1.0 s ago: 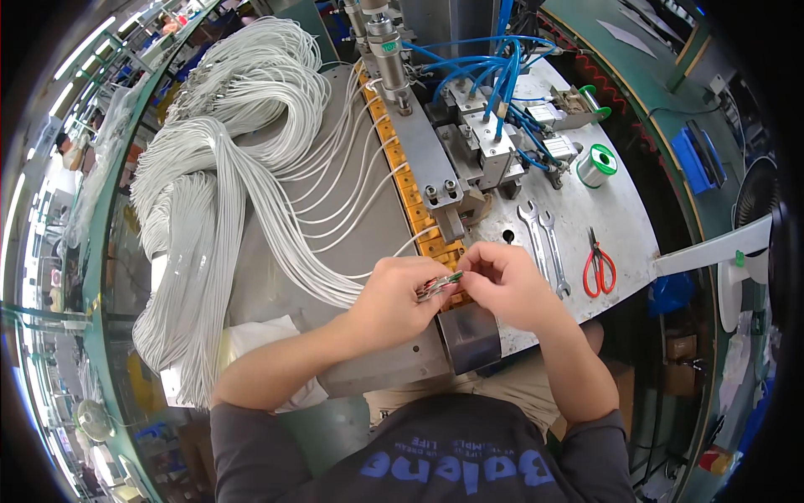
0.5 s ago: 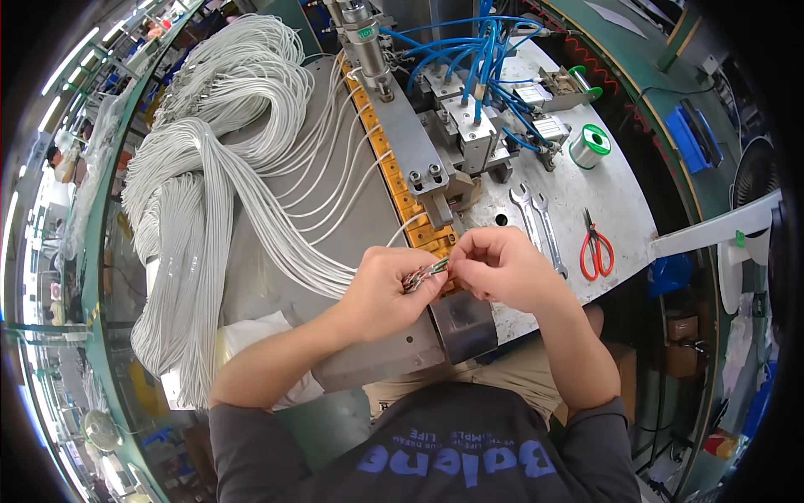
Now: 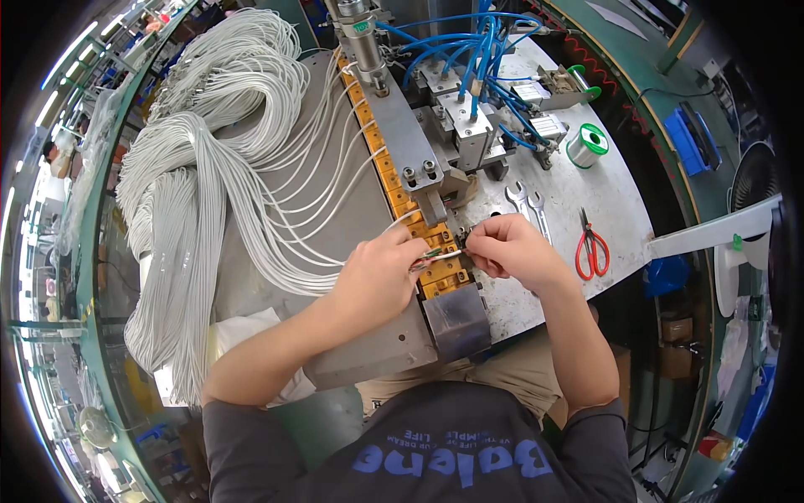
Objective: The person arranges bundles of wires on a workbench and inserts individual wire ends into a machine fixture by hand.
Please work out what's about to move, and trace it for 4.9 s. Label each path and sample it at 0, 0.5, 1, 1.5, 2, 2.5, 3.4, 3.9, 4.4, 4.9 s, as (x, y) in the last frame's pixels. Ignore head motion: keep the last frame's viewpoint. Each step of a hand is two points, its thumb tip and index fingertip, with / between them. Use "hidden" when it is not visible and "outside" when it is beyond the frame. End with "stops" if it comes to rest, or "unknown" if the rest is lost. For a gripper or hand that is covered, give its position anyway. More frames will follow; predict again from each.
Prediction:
bundle of white cables: (268, 254) (268, 254) (272, 241) (275, 255) (275, 254) (276, 247) (265, 252) (269, 237) (275, 251) (277, 250)
single white cable: (441, 257) (440, 246) (428, 246) (403, 218) stops
single white cable: hidden hidden hidden hidden hidden hidden (436, 245) (430, 246) (385, 187) (385, 187)
left hand: (424, 266)/(421, 259) (417, 259)/(425, 246) (420, 226)/(416, 217) (435, 272)/(431, 268) (435, 274)/(432, 268) (439, 278)/(434, 275) (414, 260)/(421, 248) (410, 224)/(413, 212) (437, 273)/(435, 275) (440, 284)/(442, 279)
right hand: (468, 250)/(471, 261) (468, 228)/(472, 239) (457, 247)/(457, 246) (455, 266)/(456, 266) (456, 270)/(456, 268) (453, 268)/(453, 269) (464, 231)/(467, 242) (460, 248)/(461, 248) (460, 271)/(458, 268) (455, 269)/(456, 271)

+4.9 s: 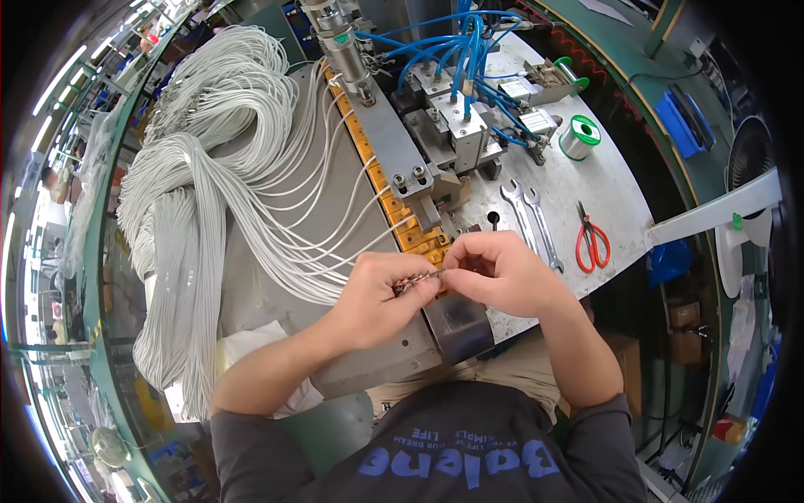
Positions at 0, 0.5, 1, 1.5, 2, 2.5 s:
single white cable: hidden (430, 250) (400, 226) stops
left hand: (438, 287)/(440, 282) (419, 263)/(417, 256) (420, 264)/(423, 255) (431, 259)/(431, 257) (436, 277)/(437, 277) (435, 287)/(437, 285)
right hand: (452, 272)/(453, 273) (459, 239)/(464, 251) (455, 242)/(458, 248) (454, 256)/(452, 256) (451, 270)/(452, 269) (450, 276)/(453, 280)

